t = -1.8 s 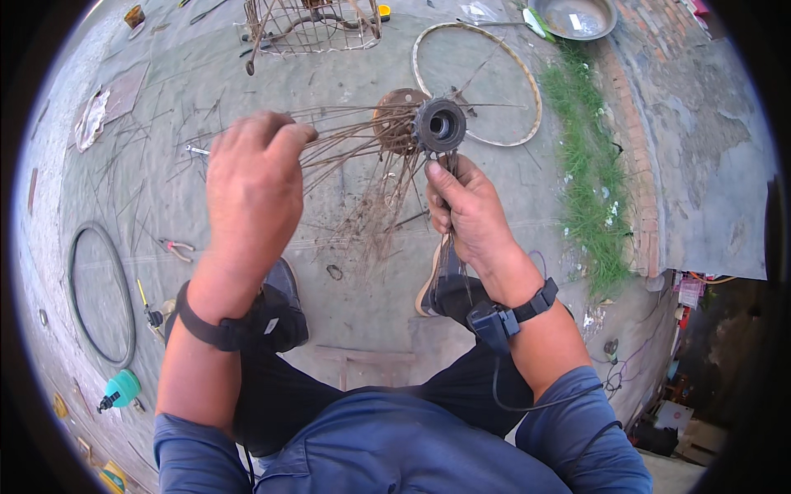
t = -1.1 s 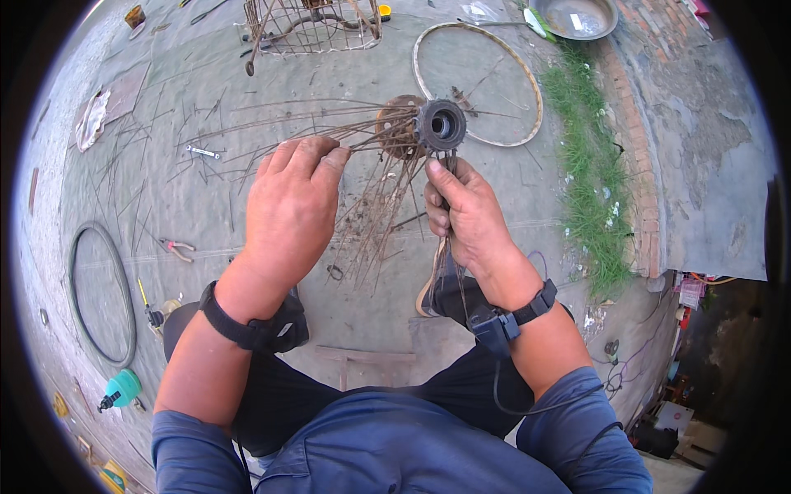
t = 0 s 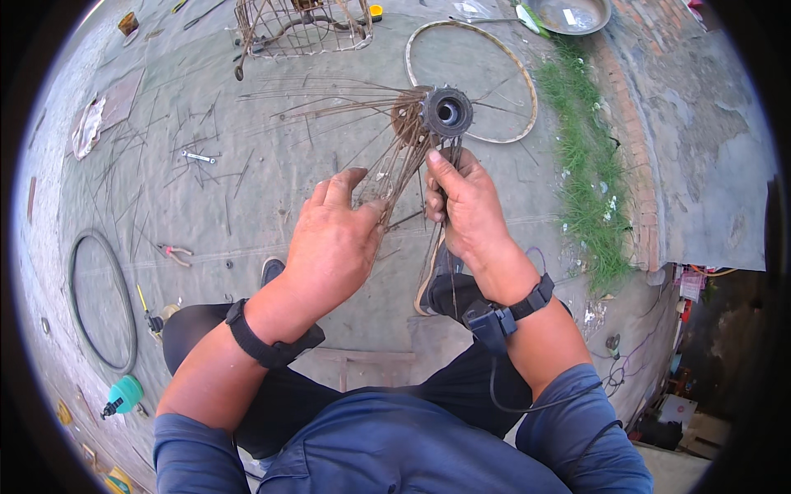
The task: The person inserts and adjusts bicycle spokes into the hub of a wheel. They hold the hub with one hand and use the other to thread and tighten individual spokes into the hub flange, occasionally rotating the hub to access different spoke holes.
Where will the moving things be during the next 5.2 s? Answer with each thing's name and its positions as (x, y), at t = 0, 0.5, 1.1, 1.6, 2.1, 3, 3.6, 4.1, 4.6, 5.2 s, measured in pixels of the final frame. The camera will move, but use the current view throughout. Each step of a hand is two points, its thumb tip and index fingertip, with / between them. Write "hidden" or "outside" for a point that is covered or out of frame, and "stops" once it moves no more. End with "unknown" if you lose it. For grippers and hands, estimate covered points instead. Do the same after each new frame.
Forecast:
rusty wheel hub with sprocket and spokes: (433, 117) (428, 118) (433, 119) (422, 121) (408, 124) (457, 118) (470, 114) (466, 124) (450, 133) (441, 135)
left hand: (373, 224)/(382, 200) (358, 198)/(362, 176) (333, 181)/(340, 164) (393, 228)/(394, 215) (412, 236)/(408, 236) (409, 255)/(415, 234) (341, 180)/(345, 155) (375, 212)/(372, 195) (365, 198)/(366, 176) (332, 169)/(342, 143)
right hand: (431, 147)/(433, 163) (421, 160)/(423, 159) (427, 163)/(424, 154) (418, 161)/(417, 148) (393, 163)/(400, 154) (439, 134)/(429, 162) (443, 137)/(435, 158) (430, 162)/(420, 161) (449, 170)/(425, 175) (440, 161)/(431, 191)

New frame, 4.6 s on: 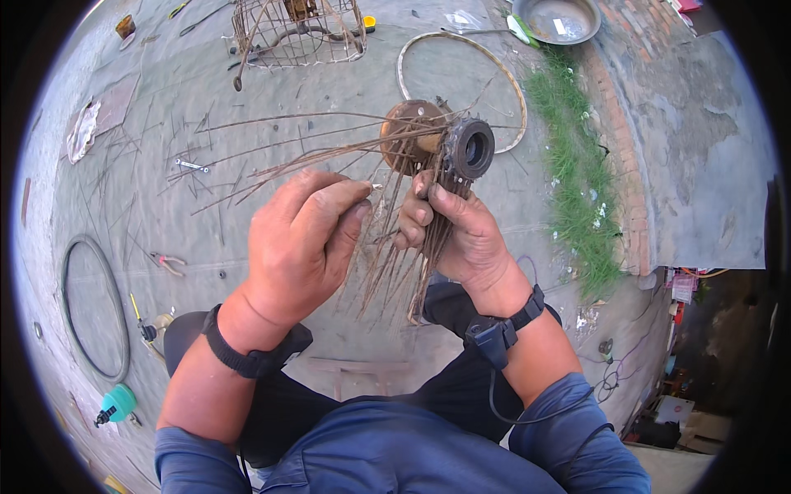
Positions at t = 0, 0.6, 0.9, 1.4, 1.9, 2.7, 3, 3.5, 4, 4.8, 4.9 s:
rusty wheel hub with sprocket and spokes: (442, 146) (434, 148) (431, 151) (420, 152) (410, 163) (443, 146) (437, 147) (433, 144) (419, 155) stops
left hand: (361, 209)/(362, 187) (328, 180)/(338, 155) (330, 179)/(334, 164) (315, 158)/(311, 151) (296, 140)/(297, 106) (316, 168)/(318, 148) (328, 186)/(328, 175) (382, 267)/(372, 248) (359, 217)/(361, 194) (372, 245)/(373, 247) (374, 248)/(367, 252)
right hand: (441, 181)/(418, 186) (433, 172)/(425, 202) (430, 177)/(422, 205) (411, 181)/(404, 203) (405, 200)/(406, 214) (448, 164)/(440, 193) (448, 167)/(437, 193) (434, 175)/(405, 176) (398, 204)/(385, 188) (409, 212)/(394, 190) (406, 217)/(392, 192)

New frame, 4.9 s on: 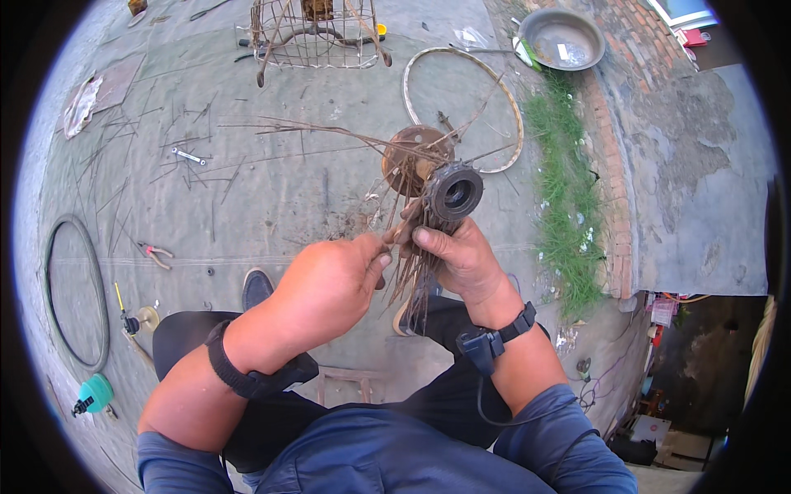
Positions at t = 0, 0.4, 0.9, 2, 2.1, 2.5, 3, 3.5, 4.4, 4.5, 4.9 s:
rusty wheel hub with sprocket and spokes: (435, 179) (439, 196) (435, 213) (446, 202) (446, 202) (445, 202) (425, 201) (422, 199) (409, 210) stops
left hand: (381, 261)/(373, 264) (375, 279)/(357, 269) (366, 239)/(371, 221) (368, 234)/(377, 226) (369, 235)/(378, 228) (384, 244)/(391, 240) (382, 257)/(368, 241) (360, 254)/(367, 235) (362, 267)/(370, 254) (361, 267)/(369, 254) (362, 266)/(356, 250)
right hand: (416, 234)/(402, 207) (411, 259)/(403, 233) (419, 267)/(402, 250) (427, 270)/(418, 238) (427, 270)/(418, 238) (428, 264)/(419, 239) (417, 258)/(404, 239) (418, 253)/(402, 235) (406, 260)/(395, 246) stops

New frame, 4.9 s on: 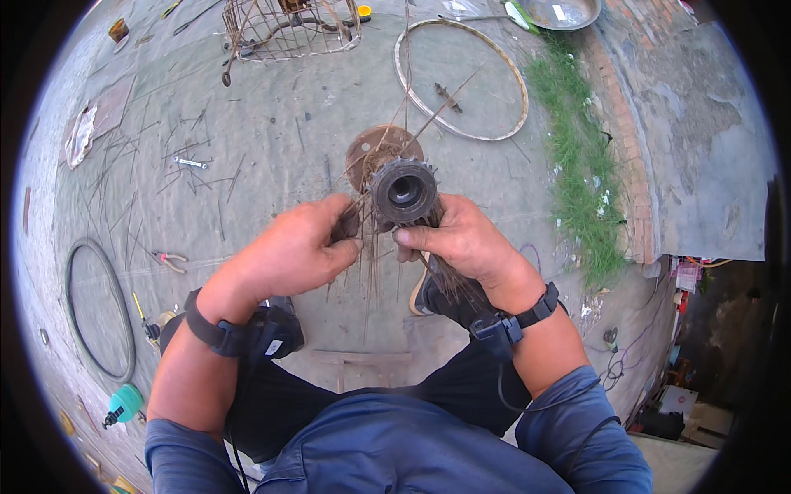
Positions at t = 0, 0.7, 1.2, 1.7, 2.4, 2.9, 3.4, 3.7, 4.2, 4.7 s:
rusty wheel hub with sprocket and spokes: (395, 180) (400, 179) (397, 187) (424, 156) (431, 147) (537, 115) (547, 114) (518, 119) (448, 145) (427, 147)
left hand: (353, 246)/(348, 230) (376, 240)/(377, 239) (387, 241)/(397, 249) (401, 257)/(407, 250) (420, 258)/(412, 279) (284, 194)/(280, 196) (174, 148)/(173, 155) (182, 200)/(178, 204) (229, 246)/(224, 233) (231, 247)/(228, 238)
right hand: (396, 233)/(386, 218) (396, 229)/(382, 208) (389, 233)/(374, 214) (393, 188)/(390, 179) (411, 164)/(407, 175) (511, 113)/(512, 131) (527, 120)/(525, 131) (499, 135)/(501, 144) (423, 178)/(439, 177) (403, 184)/(417, 182)

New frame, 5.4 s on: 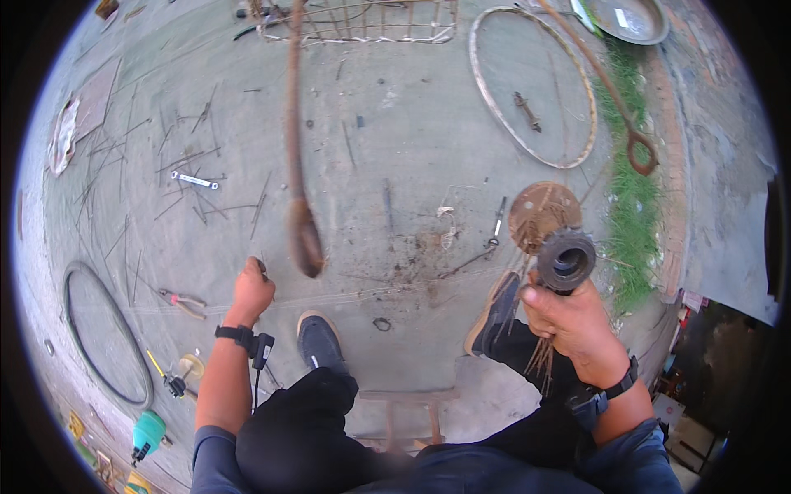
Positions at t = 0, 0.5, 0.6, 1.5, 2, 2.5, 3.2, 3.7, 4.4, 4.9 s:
rusty wheel hub with sprocket and spokes: (556, 243) (594, 273) (607, 281) (608, 305) (591, 300) (603, 317) (599, 331) (598, 346) (586, 317) (609, 300)
single short metal spoke: (251, 259) (292, 303) (342, 379) (599, 430) (596, 427) (601, 420) (602, 423) (598, 448) (586, 463) (579, 471)
left hand: (260, 278)/(257, 268) (282, 315)/(300, 308) (297, 357)/(319, 351) (565, 403)/(586, 391) (570, 387)/(603, 385) (579, 382)/(610, 376) (589, 394)/(608, 376) (584, 417)/(607, 402) (568, 421)/(599, 420) (557, 427)/(581, 421)
right hand: (519, 293)/(528, 284) (558, 318)/(557, 324) (567, 323)/(570, 337) (564, 351)/(558, 354) (553, 351)/(532, 336) (556, 361)/(554, 376) (556, 378)/(554, 384) (561, 397)/(553, 396) (546, 372)/(532, 353) (564, 348)/(556, 347)

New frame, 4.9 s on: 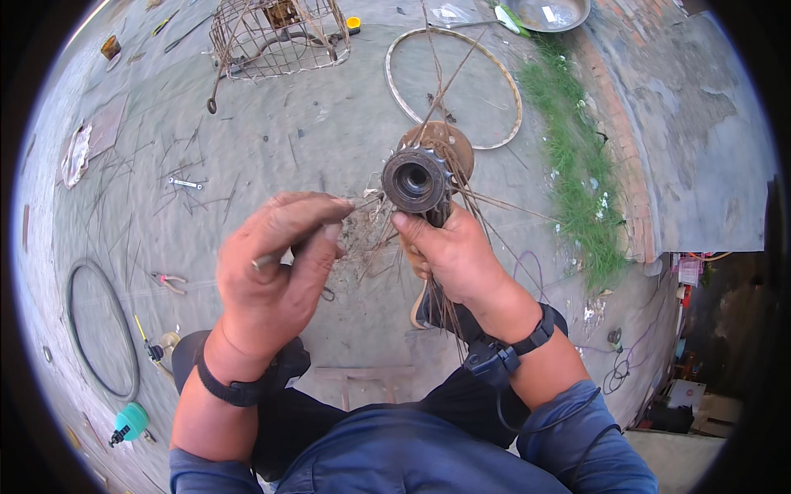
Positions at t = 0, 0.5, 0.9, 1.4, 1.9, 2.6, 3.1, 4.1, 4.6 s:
rusty wheel hub with sprocket and spokes: (425, 172) (420, 178) (416, 183) (419, 180) (427, 175) (414, 185) stops
single short metal spoke: (319, 230) (315, 208) (307, 190) (323, 206) (332, 229) (375, 214) (373, 213) (376, 218) (382, 227)
left hand: (333, 227)/(341, 209) (320, 203)/(329, 189) (314, 187)/(324, 175) (329, 213)/(342, 196) (334, 256)/(357, 223) (360, 237)/(374, 211) (361, 236)/(376, 208) (361, 238)/(376, 210) (365, 245)/(380, 221)
right hand: (392, 217)/(392, 222) (392, 222)/(402, 235) (394, 230)/(399, 238) (400, 223)/(410, 239) (407, 216)/(409, 229) (392, 226)/(405, 245) stops

